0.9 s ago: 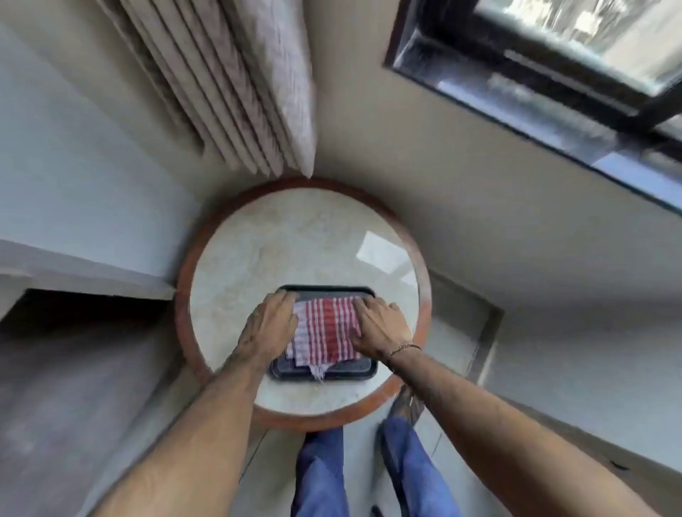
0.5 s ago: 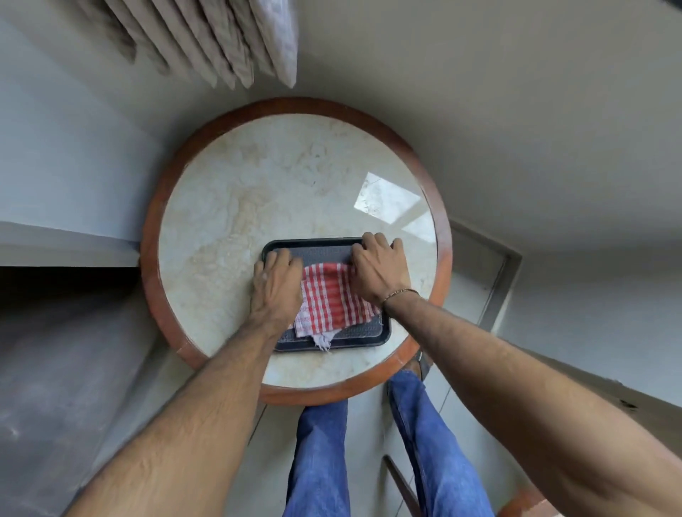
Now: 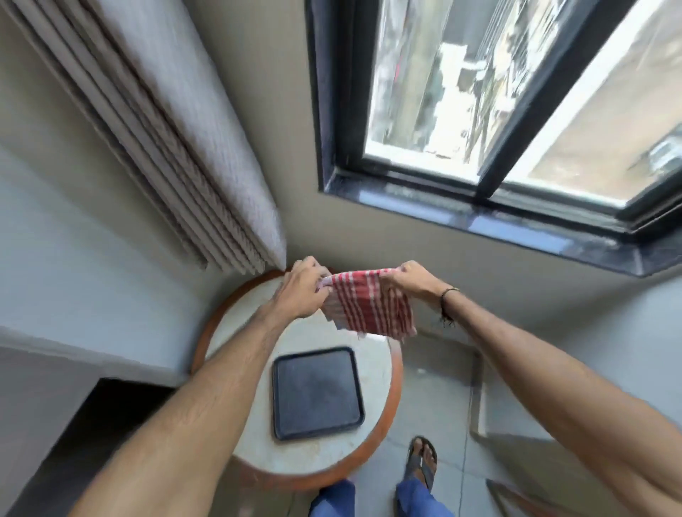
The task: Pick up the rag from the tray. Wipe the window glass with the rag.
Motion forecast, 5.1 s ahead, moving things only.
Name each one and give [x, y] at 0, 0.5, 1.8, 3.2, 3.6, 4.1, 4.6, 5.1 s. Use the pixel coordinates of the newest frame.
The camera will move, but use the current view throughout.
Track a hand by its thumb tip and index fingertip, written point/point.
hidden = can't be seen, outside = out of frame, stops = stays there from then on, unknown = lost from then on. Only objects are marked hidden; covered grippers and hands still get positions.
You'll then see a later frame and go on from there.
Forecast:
red and white checkered rag: [368, 303] outside outside outside outside hidden hidden hidden
left hand: [326, 283]/[325, 281] outside unknown
right hand: [383, 271]/[393, 288] outside outside outside outside unknown

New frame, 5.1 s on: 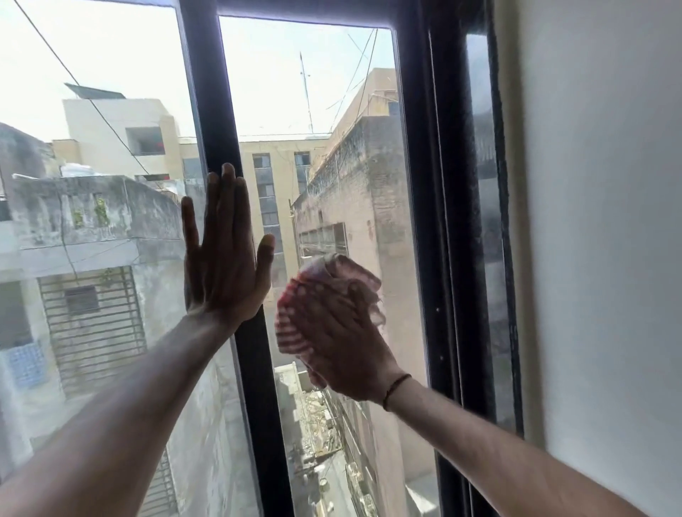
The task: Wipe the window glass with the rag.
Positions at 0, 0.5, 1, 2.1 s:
red and white checkered rag: [328, 301] [335, 303] [350, 303] outside
left hand: [266, 230]/[230, 175] [269, 232]/[232, 177] [271, 233]/[231, 179] outside
right hand: [308, 336]/[301, 292] [325, 336]/[321, 290] [333, 338]/[317, 299] outside

